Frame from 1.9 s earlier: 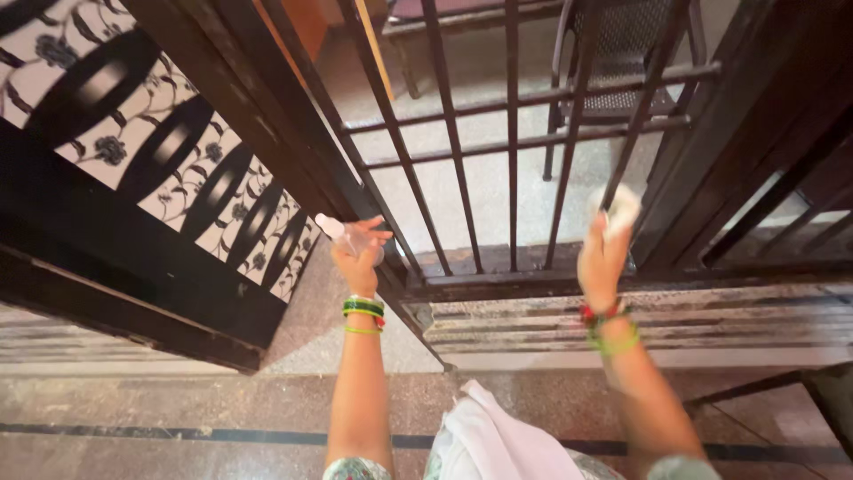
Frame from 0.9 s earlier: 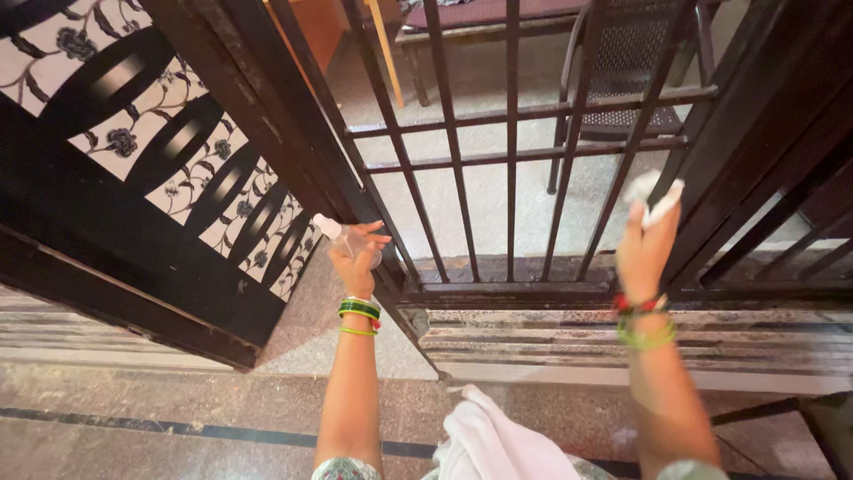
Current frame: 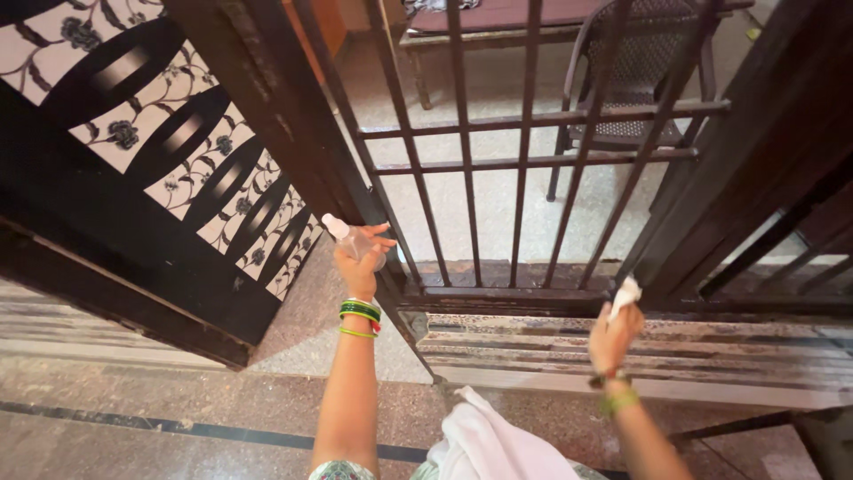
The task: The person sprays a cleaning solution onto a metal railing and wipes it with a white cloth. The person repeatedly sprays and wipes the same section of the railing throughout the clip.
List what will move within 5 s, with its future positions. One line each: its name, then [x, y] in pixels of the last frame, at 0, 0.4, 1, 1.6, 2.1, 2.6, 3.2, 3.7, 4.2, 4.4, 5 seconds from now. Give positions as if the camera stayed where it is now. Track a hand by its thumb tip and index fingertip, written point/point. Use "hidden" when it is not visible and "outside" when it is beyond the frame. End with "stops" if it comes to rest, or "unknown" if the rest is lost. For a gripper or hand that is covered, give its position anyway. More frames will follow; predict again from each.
small clear spray bottle: [348, 236] [358, 241] [341, 282] [320, 282] [321, 284] [309, 280] [325, 274] [356, 242] [348, 240] stops
white cloth: [624, 295] [541, 324] [329, 100] [370, 260] [373, 213] [362, 225] [446, 311] [577, 306] [575, 307] [671, 330] [675, 311]
left hand: [376, 244]/[371, 233] [381, 253]/[378, 237] [358, 297]/[345, 262] [335, 299]/[330, 253] [334, 300]/[338, 262] [326, 296]/[325, 255] [341, 289]/[341, 266] [374, 251]/[376, 242] [369, 254]/[368, 241] stops
right hand: [606, 301]/[618, 294] [551, 325]/[547, 310] [334, 150]/[331, 122] [366, 300]/[357, 264] [348, 250]/[348, 222] [359, 258]/[340, 234] [443, 327]/[433, 316] [573, 301]/[580, 295] [574, 307]/[589, 301] [674, 316]/[696, 312] [668, 304]/[676, 299]

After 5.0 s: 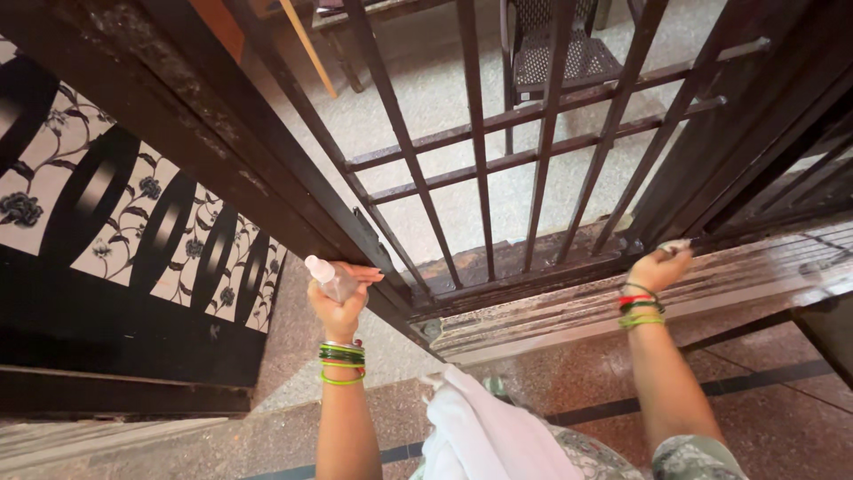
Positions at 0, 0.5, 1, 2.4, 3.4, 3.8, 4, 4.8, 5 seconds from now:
white cloth: [673, 248] [617, 255] [449, 281] [549, 272] [613, 261] [607, 241] [596, 230] [574, 244] [568, 239]
left hand: [360, 284]/[350, 270] [359, 282]/[352, 270] [362, 291]/[366, 281] [364, 289]/[364, 279] [358, 276]/[348, 268] [358, 272]/[348, 271] [356, 271]/[348, 275] [370, 266]/[355, 267] [372, 267]/[360, 271]
right hand: [665, 243]/[672, 236] [591, 262]/[599, 258] [435, 322]/[438, 293] [515, 307]/[522, 281] [627, 278]/[612, 258] [602, 269]/[596, 238] [594, 254]/[584, 230] [571, 268]/[554, 239] [564, 261]/[551, 242]

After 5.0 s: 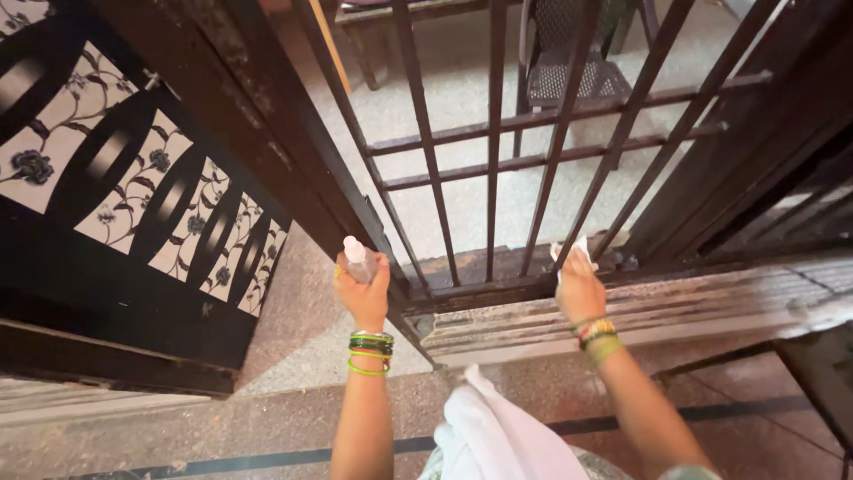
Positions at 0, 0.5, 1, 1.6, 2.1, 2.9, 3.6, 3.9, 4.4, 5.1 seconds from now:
small clear spray bottle: [359, 260] [364, 263] [369, 265] [371, 263] [375, 266] [376, 261] [374, 264] [373, 265] [372, 263] [358, 255]
white cloth: [573, 255] [541, 275] [542, 267] [509, 276] [510, 289] [481, 280] [446, 285] [446, 292] [501, 302] [609, 260]
right hand: [566, 276]/[556, 256] [538, 288]/[538, 269] [531, 286]/[532, 266] [505, 304]/[493, 280] [506, 309]/[503, 279] [479, 305]/[469, 284] [442, 307]/[438, 279] [449, 318]/[440, 292] [510, 323]/[505, 304] [599, 291]/[598, 266]

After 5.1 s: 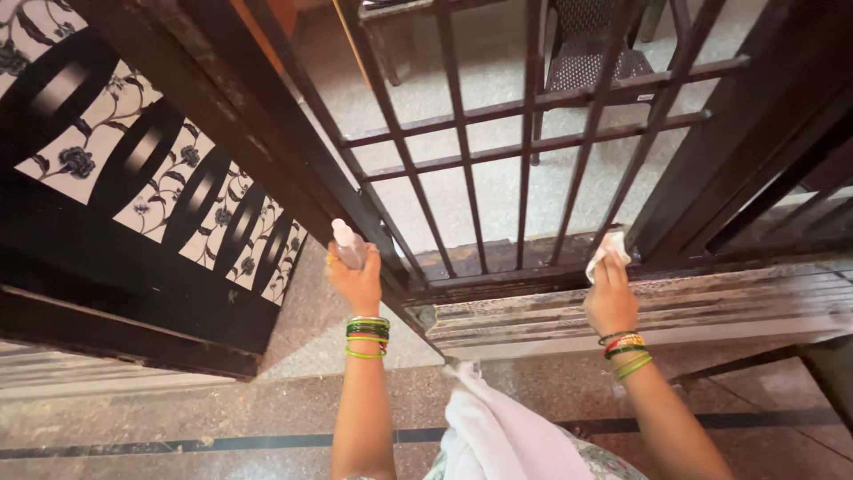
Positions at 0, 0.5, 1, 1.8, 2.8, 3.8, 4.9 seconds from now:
small clear spray bottle: [349, 245] [425, 244] [468, 216] [470, 215] [479, 211] [466, 219] [465, 216]
white cloth: [609, 252] [644, 303] [679, 129] [592, 183] [549, 162] [688, 217] [661, 222]
left hand: [371, 246]/[356, 242] [451, 253]/[431, 214] [490, 237]/[475, 211] [493, 238]/[478, 210] [500, 233]/[486, 203] [488, 235]/[474, 219] [490, 231]/[472, 212]
right hand: [598, 284]/[597, 258] [656, 304]/[649, 285] [679, 150]/[681, 123] [604, 197]/[603, 180] [552, 151]/[554, 144] [640, 225]/[673, 200] [650, 241]/[636, 223]

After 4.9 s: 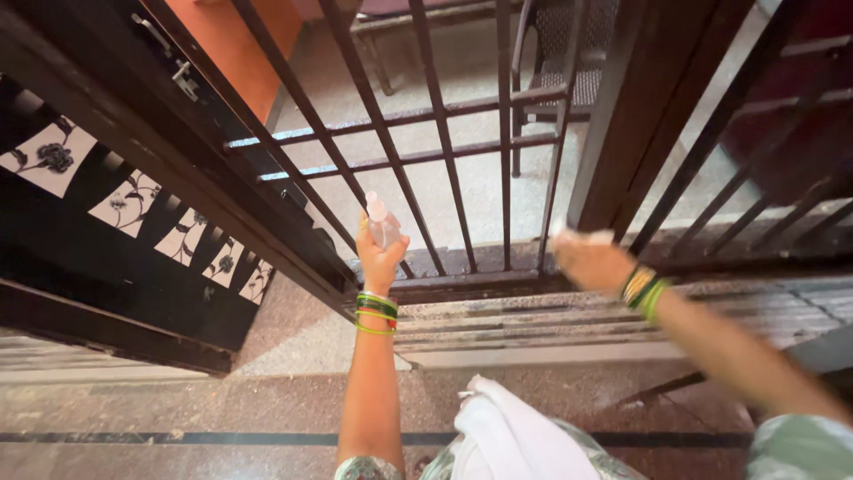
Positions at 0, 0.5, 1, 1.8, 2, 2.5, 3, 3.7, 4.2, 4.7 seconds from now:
small clear spray bottle: [381, 221] [376, 219] [371, 217] [370, 219] [369, 218] [375, 218] [385, 224] [372, 274] [318, 285] [318, 279]
white cloth: [576, 240] [596, 189] [589, 132] [588, 156] [620, 96] [592, 240] [557, 176] [526, 199] [495, 177] [486, 274]
left hand: [404, 237]/[389, 218] [402, 232]/[384, 216] [397, 231]/[380, 216] [395, 233]/[378, 215] [398, 231]/[379, 213] [399, 233]/[384, 216] [406, 241]/[390, 217] [390, 288]/[375, 253] [335, 300]/[318, 266] [323, 292]/[315, 279]
right hand: [565, 258]/[554, 239] [561, 238]/[564, 194] [568, 181]/[564, 154] [579, 187]/[563, 161] [585, 144]/[604, 95] [550, 241]/[601, 228] [531, 193]/[560, 167] [497, 210]/[529, 188] [465, 200]/[500, 172] [465, 281]/[477, 261]

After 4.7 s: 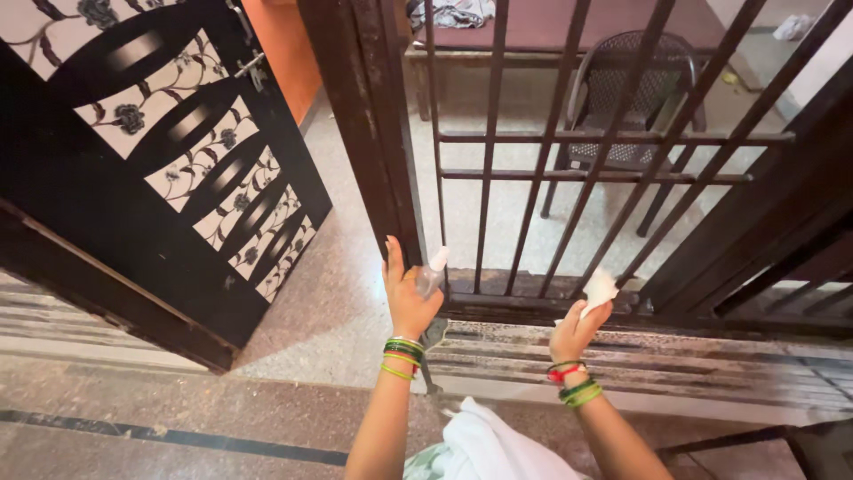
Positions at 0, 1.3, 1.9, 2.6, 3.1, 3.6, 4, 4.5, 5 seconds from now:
small clear spray bottle: [431, 273] [431, 276] [430, 284] [414, 291] [416, 294] [424, 292] [424, 282] [424, 276] [420, 271]
white cloth: [598, 291] [505, 277] [475, 251] [439, 193] [461, 289] [504, 289] [495, 287] [520, 286] [517, 283]
left hand: [434, 288]/[427, 273] [427, 292]/[419, 272] [423, 298]/[418, 276] [412, 305]/[416, 286] [413, 307]/[416, 286] [421, 303]/[420, 284] [424, 296]/[420, 279] [426, 290]/[420, 274] [425, 284]/[419, 269]
right hand: [574, 296]/[590, 277] [497, 284]/[503, 270] [474, 237]/[472, 236] [435, 197]/[435, 193] [457, 300]/[461, 283] [494, 318]/[491, 293] [490, 316]/[482, 292] [515, 313]/[511, 296] [509, 308]/[505, 293]

